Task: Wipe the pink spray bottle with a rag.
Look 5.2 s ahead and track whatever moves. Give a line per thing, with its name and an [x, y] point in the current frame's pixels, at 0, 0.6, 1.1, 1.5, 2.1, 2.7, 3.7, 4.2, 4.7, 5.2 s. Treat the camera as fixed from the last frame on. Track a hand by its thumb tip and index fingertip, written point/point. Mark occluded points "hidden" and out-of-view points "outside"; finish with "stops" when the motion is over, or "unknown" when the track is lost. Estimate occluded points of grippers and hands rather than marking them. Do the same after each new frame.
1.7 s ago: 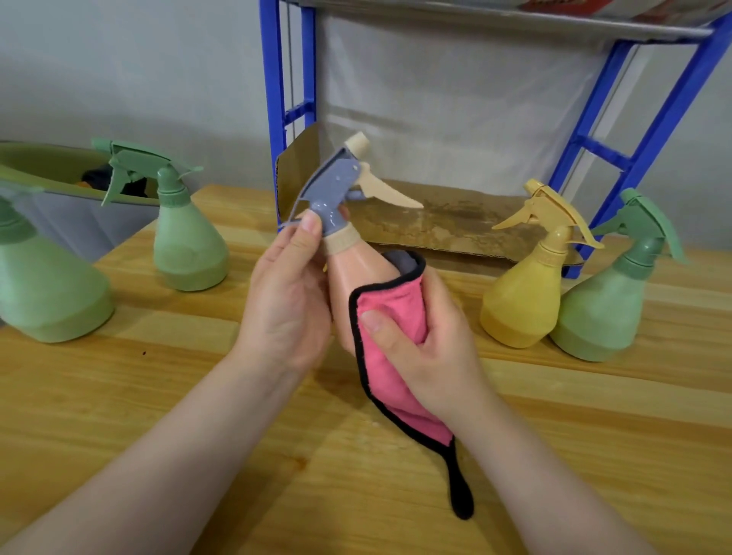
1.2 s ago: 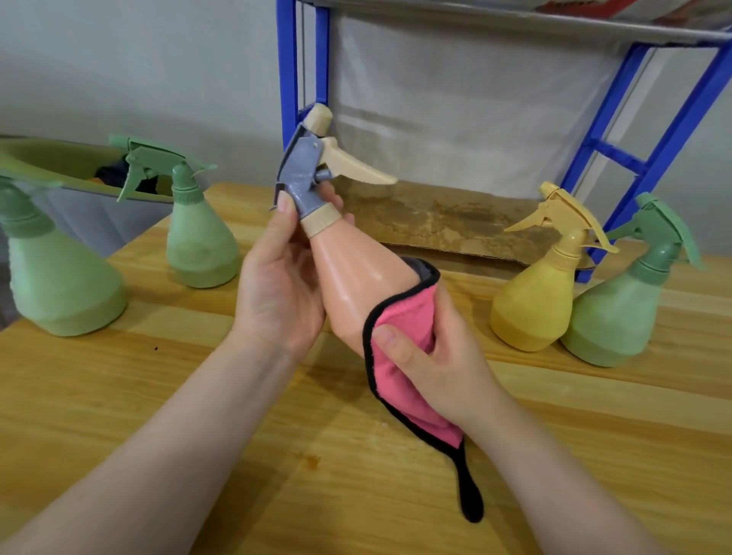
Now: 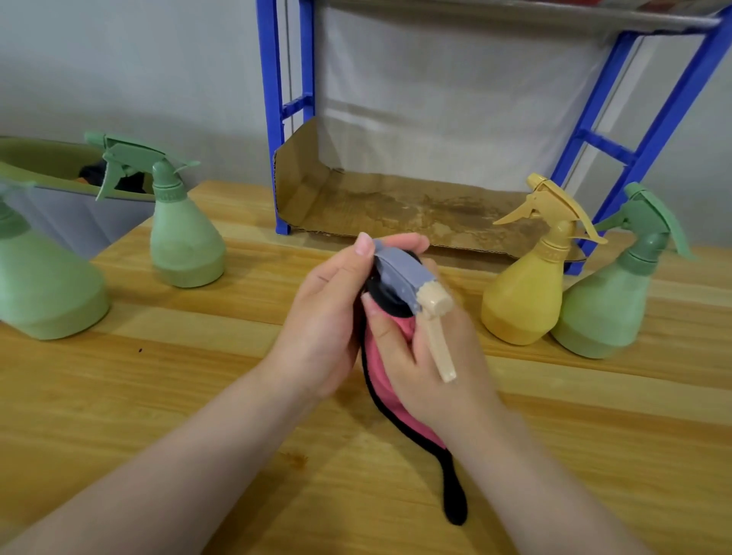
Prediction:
pink spray bottle: [395, 286] [345, 290] [344, 282] [371, 257] [406, 280] [394, 265] [347, 243] [392, 271] [390, 304] [418, 303]
pink rag with black trim: [389, 372] [385, 366] [387, 352] [389, 359] [398, 367] [391, 369] [385, 371] [405, 364] [418, 362] [438, 366]
left hand: [371, 241]/[424, 249] [301, 209]/[323, 207] [282, 195]/[326, 196] [342, 216]/[342, 207] [417, 274]/[421, 248] [402, 261]/[406, 240] [300, 196]/[338, 191] [392, 251]/[413, 249] [409, 303]/[406, 321] [436, 299]/[444, 312]
right hand: [370, 288]/[368, 259] [355, 321]/[372, 264] [341, 365]/[378, 267] [348, 331]/[413, 250] [369, 311]/[387, 274] [360, 300]/[381, 263] [354, 327]/[396, 259] [406, 281]/[402, 257] [412, 277]/[436, 248] [478, 257]/[450, 257]

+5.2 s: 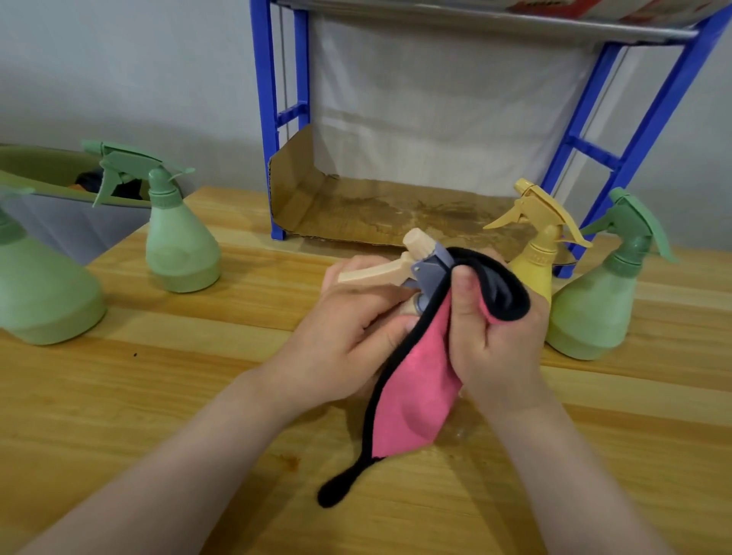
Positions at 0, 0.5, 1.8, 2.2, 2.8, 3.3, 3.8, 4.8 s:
pink spray bottle: [406, 304] [404, 300] [389, 348] [374, 309] [382, 267] [384, 281] [364, 282] [367, 305]
pink rag with black trim: [426, 366] [424, 360] [462, 371] [457, 339] [410, 368] [435, 368] [409, 373] [428, 366]
left hand: [424, 301]/[432, 314] [418, 292]/[421, 310] [399, 310]/[434, 266] [384, 269]/[396, 247] [373, 264]/[367, 235] [400, 286]/[401, 251] [391, 269]/[393, 247] [371, 254]/[380, 242]
right hand: [461, 259]/[437, 259] [466, 246]/[438, 288] [432, 271]/[419, 246] [496, 222]/[456, 252] [395, 282]/[408, 237] [461, 256]/[442, 267] [400, 270]/[414, 247] [424, 254]/[390, 259]

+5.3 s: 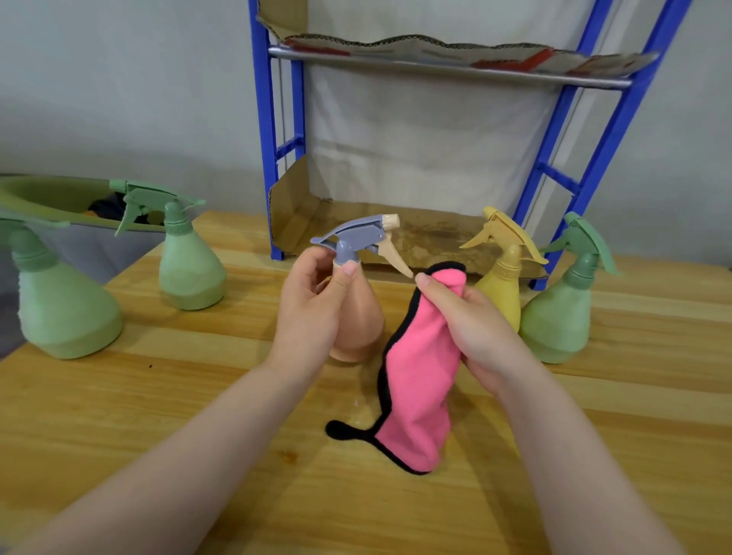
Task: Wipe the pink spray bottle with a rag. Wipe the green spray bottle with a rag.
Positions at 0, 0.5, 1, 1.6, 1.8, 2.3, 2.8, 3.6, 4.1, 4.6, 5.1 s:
pink spray bottle: [357, 300] [433, 290] [440, 292] [425, 286] stops
pink rag with black trim: [420, 366] [482, 387] [490, 400] [412, 387] [348, 388] [246, 379] [267, 379] [336, 376] [333, 382] [334, 382] [328, 380]
green spray bottle: [60, 300] [60, 300] [60, 300] [60, 300] [60, 300] [71, 284] [120, 266] [341, 285] [351, 294] [339, 291] [291, 272]
left hand: [352, 262]/[355, 256] [432, 248]/[425, 244] [445, 257]/[433, 242] [257, 282]/[256, 263] [112, 284]/[114, 273] [54, 258]/[18, 248] [79, 209]/[85, 240] [346, 263]/[342, 280] [356, 286]/[363, 274] [327, 268]/[334, 272] [227, 226]/[254, 223]
right hand: [413, 271]/[416, 304] [528, 297]/[514, 322] [522, 335]/[519, 331] [375, 303]/[381, 312] [298, 299]/[315, 311] [231, 308]/[221, 313] [266, 309]/[257, 300] [319, 304]/[335, 280] [332, 303]/[334, 285] [313, 309]/[330, 283] [304, 321]/[324, 278]

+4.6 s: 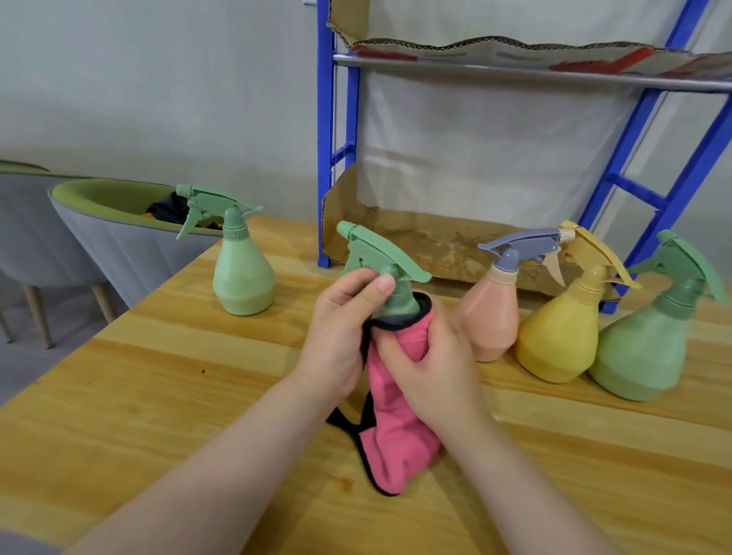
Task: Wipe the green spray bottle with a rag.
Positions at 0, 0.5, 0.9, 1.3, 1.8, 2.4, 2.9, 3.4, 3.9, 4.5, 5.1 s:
pink rag with black trim: [395, 406] [388, 404] [391, 408] [396, 398] [403, 396] [393, 391] [388, 400] stops
green spray bottle: [397, 307] [345, 283] [359, 292] [389, 325] [425, 290] [383, 296] [355, 289] [402, 302] [422, 296] [369, 296] [363, 297]
left hand: [391, 283]/[398, 287] [289, 235]/[315, 232] [313, 232]/[343, 233] [392, 277]/[408, 290] [413, 291]/[424, 270] [371, 260]/[384, 248] [303, 231]/[333, 229] [397, 285]/[414, 296] [412, 287]/[417, 294] [324, 240]/[355, 246] [315, 229]/[341, 239]
right hand: [374, 326]/[391, 298] [366, 339]/[385, 293] [369, 339]/[393, 284] [382, 328]/[377, 306] [418, 298]/[408, 277] [380, 324]/[401, 287] [376, 342]/[386, 304] [381, 321]/[372, 304] [398, 309]/[401, 295] [373, 335]/[396, 288] [382, 335]/[386, 291]

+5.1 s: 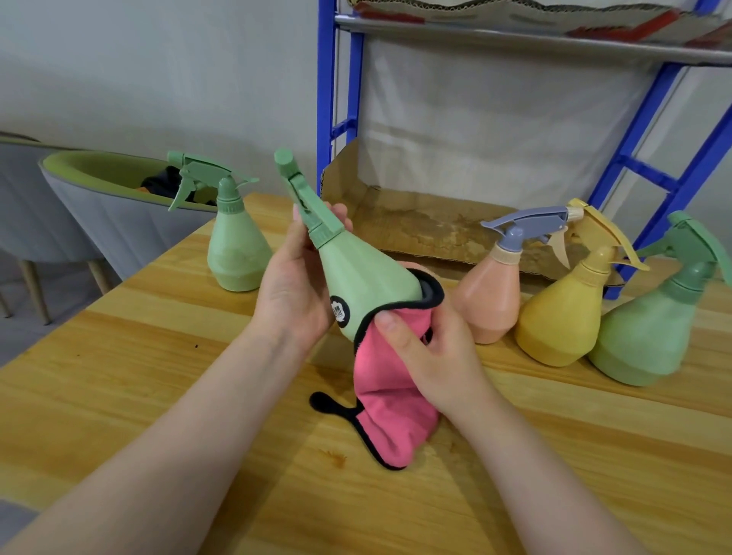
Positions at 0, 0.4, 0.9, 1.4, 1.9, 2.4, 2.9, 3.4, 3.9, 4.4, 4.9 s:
pink rag with black trim: [389, 378] [388, 382] [389, 374] [390, 372] [389, 369] [428, 348] [427, 350] [429, 364] [430, 356] [423, 353] [433, 368]
green spray bottle: [360, 275] [390, 292] [417, 279] [403, 275] [351, 262] [355, 255] [367, 272] [389, 289] [382, 278] [367, 269] [393, 298]
left hand: [311, 201]/[338, 210] [387, 249]/[418, 267] [406, 254]/[432, 260] [400, 268]/[420, 254] [291, 207]/[323, 198] [348, 218]/[343, 197] [401, 270]/[387, 254] [413, 285]/[415, 268] [413, 271]/[406, 255] [399, 246]/[386, 236] [416, 269]/[414, 259]
right hand: [379, 310]/[385, 267] [370, 308]/[372, 316] [388, 289]/[389, 277] [380, 295]/[393, 295] [381, 300]/[391, 291] [501, 244]/[477, 241] [499, 232]/[425, 242] [446, 257]/[460, 287] [473, 258]/[451, 271] [440, 263]/[463, 216] [445, 254]/[442, 278]

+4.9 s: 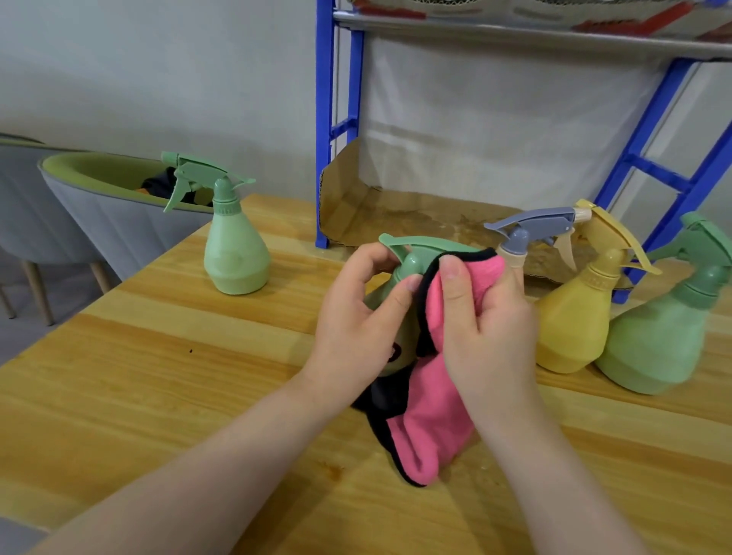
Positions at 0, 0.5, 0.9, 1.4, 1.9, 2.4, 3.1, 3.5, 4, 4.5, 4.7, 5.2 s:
pink rag with black trim: [432, 378] [437, 358] [430, 353] [429, 360] [455, 333] [446, 344] [439, 347] [435, 354] [431, 349] [448, 331] [423, 345] [410, 347]
green spray bottle: [391, 303] [385, 305] [384, 300] [373, 277] [370, 291] [387, 360] [391, 332] [383, 336] [378, 331] [393, 284] [370, 277] [373, 257]
left hand: [415, 273]/[413, 262] [398, 259]/[398, 248] [394, 252]/[392, 244] [395, 256]/[385, 224] [362, 229]/[368, 219] [426, 324]/[439, 307] [389, 244]/[423, 257] [406, 265]/[423, 257] [402, 274]/[407, 267] [399, 247]/[385, 216] [368, 237]/[344, 203] [350, 228]/[363, 209]
right hand: [445, 257]/[442, 283] [431, 256]/[424, 254] [432, 262]/[418, 248] [423, 276]/[426, 261] [507, 234]/[498, 236] [421, 266]/[426, 234] [422, 268]/[432, 244] [393, 293]/[421, 258] [404, 284]/[412, 259] [475, 241]/[453, 238] [440, 266]/[409, 290] [412, 270]/[408, 258]

